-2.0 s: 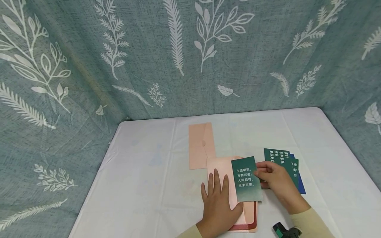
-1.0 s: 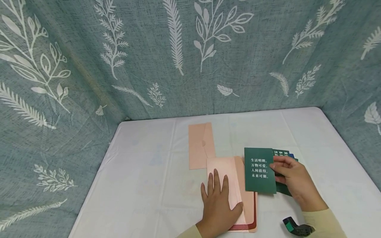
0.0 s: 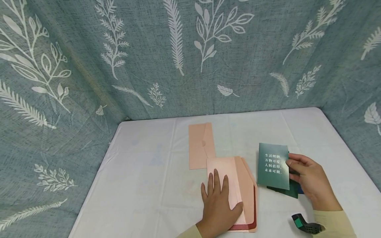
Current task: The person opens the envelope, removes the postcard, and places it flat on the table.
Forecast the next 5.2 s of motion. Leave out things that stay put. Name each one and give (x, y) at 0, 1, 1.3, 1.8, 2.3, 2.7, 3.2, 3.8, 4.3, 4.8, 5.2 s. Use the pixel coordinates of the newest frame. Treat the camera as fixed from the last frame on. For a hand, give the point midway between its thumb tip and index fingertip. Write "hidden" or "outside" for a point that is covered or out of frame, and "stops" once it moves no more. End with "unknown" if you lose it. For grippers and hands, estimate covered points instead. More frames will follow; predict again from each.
green postcard with white text: (273, 166) (283, 166) (283, 168) (282, 169) stops
right hand: (275, 157) (284, 156) (285, 158) (287, 158) (293, 156) (291, 152) (275, 153) (249, 162) (233, 171) (232, 178) (232, 179)

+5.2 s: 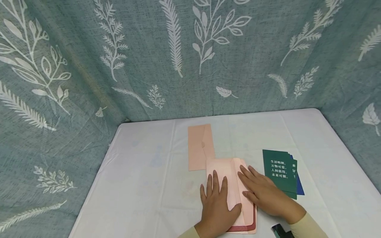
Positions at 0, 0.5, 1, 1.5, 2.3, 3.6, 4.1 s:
left hand: (224, 187) (224, 187) (218, 178) (206, 166) (188, 159) (168, 147) (169, 147)

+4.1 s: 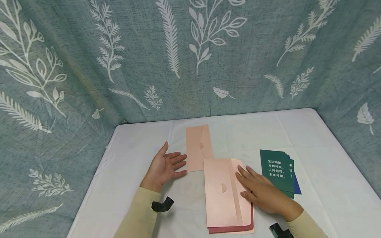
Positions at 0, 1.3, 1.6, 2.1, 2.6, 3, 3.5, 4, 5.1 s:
pink envelope: (199, 148) (203, 147) (203, 147) (199, 145) (187, 140) (188, 140) (198, 147) (212, 162) (221, 186)
left hand: (167, 148) (186, 149) (186, 152) (182, 152) (172, 149) (172, 149) (180, 157) (191, 170) (198, 189)

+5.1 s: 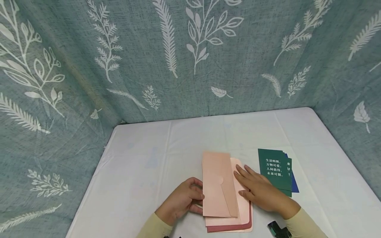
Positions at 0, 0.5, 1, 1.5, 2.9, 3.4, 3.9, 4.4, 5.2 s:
left hand: (197, 188) (197, 192) (194, 184) (196, 171) (206, 187) unknown

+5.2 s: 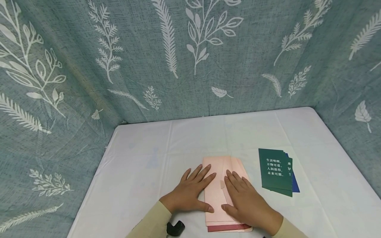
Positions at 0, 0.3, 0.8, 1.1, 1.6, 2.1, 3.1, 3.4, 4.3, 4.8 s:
right hand: (215, 189) (216, 188) (216, 188) (215, 188) (217, 186) (222, 178) (228, 175) (229, 177) stops

